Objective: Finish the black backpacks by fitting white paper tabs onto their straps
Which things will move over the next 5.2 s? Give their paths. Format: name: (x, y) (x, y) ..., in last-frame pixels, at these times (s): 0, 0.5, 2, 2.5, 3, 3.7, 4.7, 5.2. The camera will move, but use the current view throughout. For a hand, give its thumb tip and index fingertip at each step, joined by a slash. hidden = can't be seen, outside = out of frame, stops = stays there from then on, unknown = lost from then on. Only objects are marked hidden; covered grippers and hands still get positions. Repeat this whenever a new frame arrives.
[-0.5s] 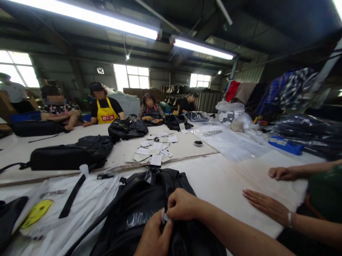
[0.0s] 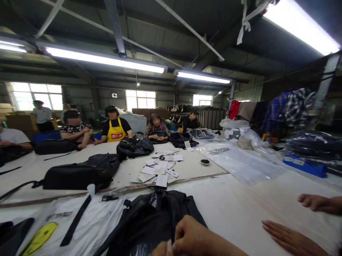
black backpack: (158, 226) (156, 241) (157, 243) (156, 237) (156, 232) outside outside outside
white paper tab: (169, 247) (172, 249) (174, 255) (174, 254) (175, 253) (174, 255) (180, 238) (172, 246)
right hand: (176, 254)/(176, 250) (177, 251)/(177, 251) (182, 247)/(175, 247) unknown

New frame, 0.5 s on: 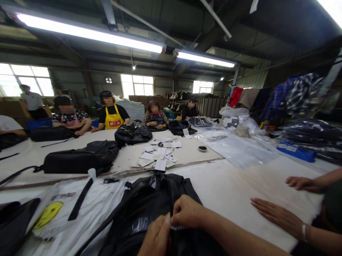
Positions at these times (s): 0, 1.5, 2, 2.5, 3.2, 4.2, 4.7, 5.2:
black backpack: (155, 215) (156, 217) (155, 213) (155, 209) (167, 249) (169, 244) (165, 244) (169, 246)
white paper tab: (170, 222) (171, 226) (172, 226) (172, 225) (172, 227) (177, 213) (170, 219) (173, 217)
left hand: (170, 220)/(174, 225) (176, 225)/(169, 228) unknown

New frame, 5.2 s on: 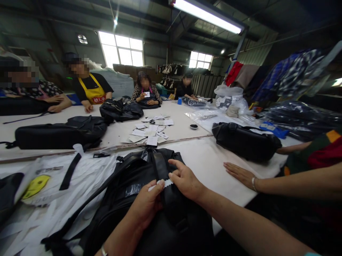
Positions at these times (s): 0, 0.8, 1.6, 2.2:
black backpack: (158, 205) (153, 211) (153, 205) (152, 215)
white paper tab: (162, 184) (161, 179) (170, 171) (165, 194)
left hand: (166, 182)/(167, 184) (165, 182)/(166, 185) (154, 207)/(155, 202) (147, 223)/(152, 203)
right hand: (169, 174)/(168, 162) (172, 178)/(167, 164) (180, 172)/(177, 165) (184, 207)/(175, 191)

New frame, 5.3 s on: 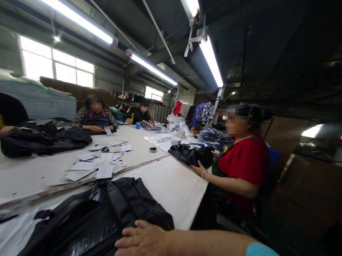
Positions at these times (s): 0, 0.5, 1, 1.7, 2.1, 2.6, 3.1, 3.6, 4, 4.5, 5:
black backpack: (102, 220) (102, 220) (102, 220) outside outside outside outside outside outside outside (112, 251)
white paper tab: hidden hidden hidden hidden hidden hidden (52, 232) (53, 231) (58, 228) (65, 223) (64, 223)
right hand: outside outside outside outside (57, 246)/outside (80, 209)/(59, 222) (93, 195)/(76, 205) (95, 193)/(76, 205) (91, 195)/(72, 215) (93, 194)/(70, 219) (94, 194)/(69, 220)

